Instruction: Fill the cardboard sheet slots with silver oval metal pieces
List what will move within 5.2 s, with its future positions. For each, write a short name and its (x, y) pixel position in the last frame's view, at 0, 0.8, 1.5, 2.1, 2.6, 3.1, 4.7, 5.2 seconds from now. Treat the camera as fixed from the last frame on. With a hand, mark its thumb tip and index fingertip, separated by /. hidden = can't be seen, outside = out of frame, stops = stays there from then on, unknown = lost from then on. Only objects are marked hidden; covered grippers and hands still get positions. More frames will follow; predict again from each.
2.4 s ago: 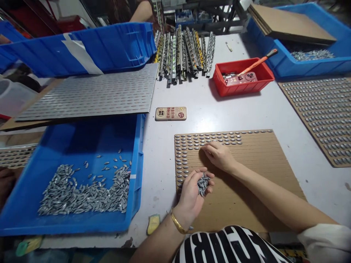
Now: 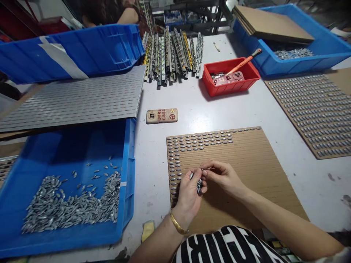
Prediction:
handful of silver oval metal pieces: (199, 185) (200, 186) (206, 182) (206, 180) (207, 179) (211, 179) hidden hidden
left hand: (200, 168)/(201, 173) (202, 170)/(204, 171) (214, 169)/(211, 171) (209, 164)/(210, 167) (215, 166)/(211, 169) (211, 166)/(212, 164) unknown
right hand: (205, 173)/(202, 171) (212, 150)/(207, 150) (218, 171)/(216, 174) (219, 150)/(213, 149) (220, 168)/(216, 169) (226, 148)/(220, 149) unknown

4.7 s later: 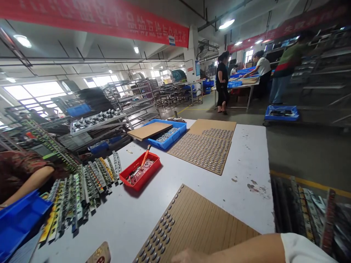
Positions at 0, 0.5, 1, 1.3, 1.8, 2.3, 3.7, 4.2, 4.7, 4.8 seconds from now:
silver oval metal piece: hidden hidden hidden (183, 257) (183, 257) (183, 257) (187, 247) (181, 231) stops

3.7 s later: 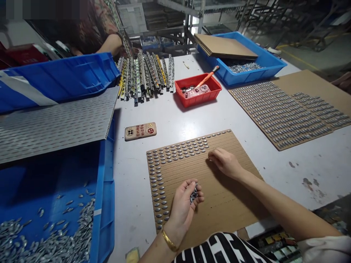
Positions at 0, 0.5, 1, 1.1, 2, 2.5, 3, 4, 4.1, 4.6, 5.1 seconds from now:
handful of silver oval metal pieces: (194, 194) (193, 195) (193, 194) (192, 194) (178, 213) (168, 209) (161, 202) stops
silver oval metal piece: (208, 160) (207, 150) (207, 149) (207, 150) hidden hidden hidden hidden hidden hidden hidden
left hand: (196, 182)/(196, 182) (197, 184)/(199, 181) (198, 185)/(197, 183) (196, 185)/(196, 183) (182, 201)/(180, 195) (179, 202)/(177, 197) (157, 193)/(159, 188) (161, 193)/(162, 187) (166, 196)/(164, 187) (165, 193)/(166, 189) (157, 191)/(161, 183)
right hand: (211, 157)/(209, 158) (209, 150)/(208, 151) (209, 149)/(209, 151) (209, 149)/(209, 151) (208, 145)/(210, 147) (180, 207)/(179, 200) (170, 172)/(166, 174) (174, 185)/(171, 187) (175, 177)/(173, 177) (174, 168)/(173, 171) (170, 184)/(163, 180)

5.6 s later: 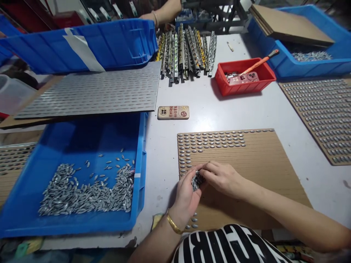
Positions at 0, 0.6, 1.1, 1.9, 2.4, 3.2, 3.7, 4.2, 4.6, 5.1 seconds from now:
handful of silver oval metal pieces: (197, 180) (200, 178) (199, 180) (204, 180) (202, 178) (202, 177) (207, 173) (211, 177) (213, 175) (218, 170)
silver oval metal piece: hidden hidden hidden hidden (212, 172) (212, 169) (223, 156) (218, 149) hidden hidden
left hand: (197, 171)/(200, 165) (197, 170)/(200, 167) (200, 169)/(201, 171) (204, 169)/(205, 171) (213, 173)/(212, 170) (211, 171)/(208, 169) (209, 166)/(210, 164) (216, 165)/(214, 168) (218, 164)/(214, 168) (221, 159)/(222, 162)
right hand: (207, 175)/(201, 175) (214, 155)/(210, 156) (213, 153)/(208, 154) (219, 165)/(216, 166) (215, 151)/(213, 152) (217, 155)/(212, 152) (228, 160)/(222, 160) (224, 152)/(219, 152) (224, 168)/(219, 164) (234, 161)/(230, 161)

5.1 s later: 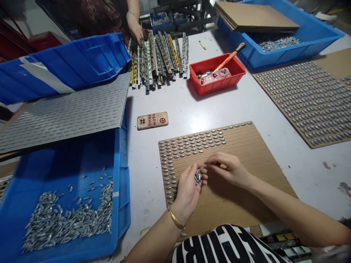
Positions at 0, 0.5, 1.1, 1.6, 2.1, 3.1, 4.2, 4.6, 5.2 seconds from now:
left hand: (198, 166)/(201, 168) (203, 172)/(200, 170) (202, 169)/(201, 166) (203, 175)/(202, 169) (203, 174)/(201, 169) (202, 167)/(204, 164) (198, 164)/(203, 161) (211, 176)/(208, 163) (211, 173)/(207, 170)
right hand: (212, 165)/(208, 165) (212, 153)/(207, 153) (207, 173)/(200, 170) (221, 153)/(214, 150) (221, 152)/(212, 151) (217, 170)/(209, 168) (215, 169)/(208, 164) (211, 173)/(210, 173) (213, 171)/(215, 173)

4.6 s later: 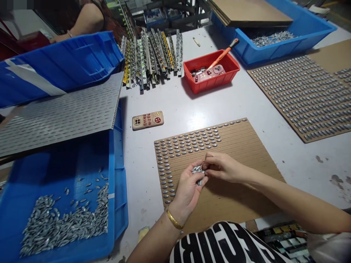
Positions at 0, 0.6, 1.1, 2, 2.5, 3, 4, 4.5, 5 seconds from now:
left hand: (205, 174)/(203, 162) (206, 171)/(202, 169) (206, 172)/(203, 170) (205, 171)/(202, 169) (204, 171)/(202, 169) (205, 170)/(202, 169) (205, 170)/(202, 168) stops
right hand: (206, 171)/(205, 172) (208, 170)/(210, 171) (207, 170)/(207, 173) (206, 171)/(206, 173) (206, 170)/(207, 172) (205, 170)/(207, 171) (205, 170)/(208, 170) (205, 171)/(207, 170) (214, 167)/(209, 167)

